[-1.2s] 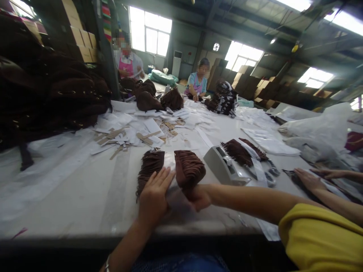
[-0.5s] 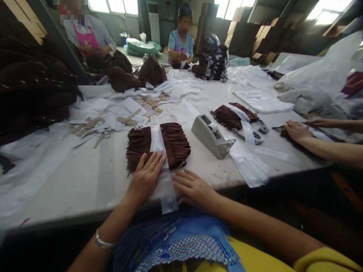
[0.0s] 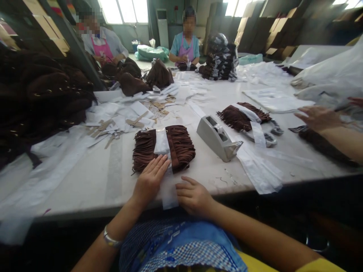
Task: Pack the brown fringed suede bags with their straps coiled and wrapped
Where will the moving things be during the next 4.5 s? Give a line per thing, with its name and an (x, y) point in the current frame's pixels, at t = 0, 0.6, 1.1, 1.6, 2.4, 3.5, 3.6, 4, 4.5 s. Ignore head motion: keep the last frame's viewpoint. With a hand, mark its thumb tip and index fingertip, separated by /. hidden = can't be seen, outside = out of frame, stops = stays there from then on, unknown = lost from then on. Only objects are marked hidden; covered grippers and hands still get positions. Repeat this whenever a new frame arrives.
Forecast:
translucent white wrapping strip: (164, 157) (165, 170) (166, 171) (168, 172) (165, 167) hidden hidden (162, 150) (162, 150)
white foam padding sheet: hidden hidden hidden hidden hidden (134, 96) (137, 85) (145, 98) (152, 198)
left hand: (158, 173)/(170, 161) (159, 173)/(168, 158) (164, 179)/(169, 166) (166, 180)/(170, 172) (166, 179)/(171, 174) unknown
right hand: (179, 200)/(175, 202) (183, 238)/(180, 236) (188, 240)/(185, 239) (190, 251)/(184, 248) (190, 237)/(185, 237) (138, 98)/(141, 98) (141, 91)/(143, 91) (164, 111)/(159, 106) (176, 196)/(168, 192)

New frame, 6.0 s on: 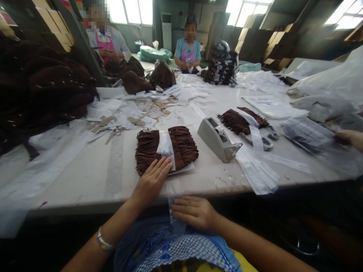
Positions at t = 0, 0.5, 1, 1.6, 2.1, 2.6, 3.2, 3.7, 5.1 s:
translucent white wrapping strip: (167, 152) (169, 161) (166, 155) (163, 149) (166, 150) stops
piece of clear tape: hidden hidden hidden hidden hidden hidden hidden (238, 139) (162, 131)
left hand: (162, 175)/(172, 164) (166, 177)/(173, 167) (165, 181)/(170, 171) (166, 170)/(165, 161) (165, 161)/(165, 157) (165, 157)/(170, 146) (166, 158)/(169, 147) (167, 158)/(169, 148) (166, 162)/(169, 149)
right hand: (181, 219)/(174, 216) (188, 222)/(179, 217) (176, 152)/(167, 152) (164, 145)/(168, 145) (164, 142)/(168, 144) (166, 139)/(168, 138) (232, 128)/(232, 128) (238, 131)/(235, 137) (165, 134)/(167, 135)

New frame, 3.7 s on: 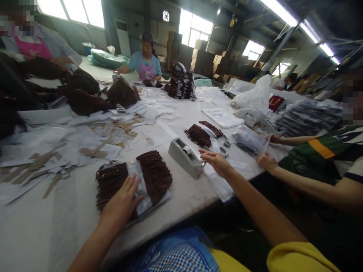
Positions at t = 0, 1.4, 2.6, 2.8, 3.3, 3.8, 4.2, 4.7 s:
piece of clear tape: (202, 160) (129, 165) hidden hidden hidden hidden hidden hidden
left hand: (139, 193)/(140, 179) (139, 197)/(141, 180) (112, 226)/(115, 207) (93, 227)/(96, 213) (139, 215)/(146, 202) (128, 228)/(137, 213) (128, 228)/(137, 213) (125, 223)/(134, 209)
right hand: (201, 154)/(200, 157) (133, 168)/(136, 167) (155, 186)/(146, 178) (158, 189)/(151, 185) (171, 178)/(169, 176) (172, 172)/(173, 172) (172, 174)/(173, 177) (171, 168)/(168, 166)

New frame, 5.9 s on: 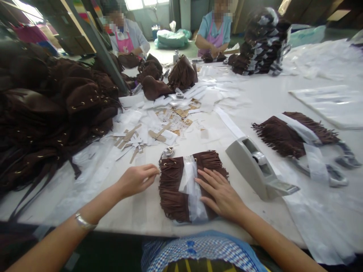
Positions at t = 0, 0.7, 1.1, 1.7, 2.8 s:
left hand: (155, 177)/(160, 176) (150, 170)/(151, 173) (159, 194)/(168, 195) (162, 187)/(159, 189) (143, 185)/(145, 192)

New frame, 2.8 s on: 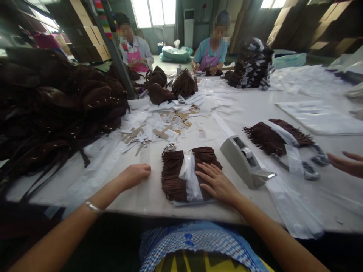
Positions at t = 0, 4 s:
brown fringed suede bag: (191, 175) (293, 123)
right hand: (201, 184)/(195, 173) (316, 184)/(311, 183)

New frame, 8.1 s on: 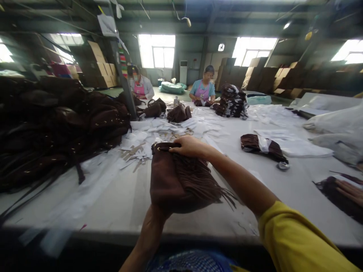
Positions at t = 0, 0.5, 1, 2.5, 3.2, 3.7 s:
brown fringed suede bag: (181, 180) (174, 185) stops
left hand: (157, 197)/(163, 184) (148, 205)/(143, 193) (160, 197)/(159, 190) (174, 200)/(182, 195) (173, 189)/(171, 191) (168, 196)/(169, 191)
right hand: (170, 150)/(172, 149) (201, 178)/(201, 177) (192, 193)/(193, 177) (202, 200)/(203, 188) (193, 196)/(198, 191) (198, 195)/(199, 193)

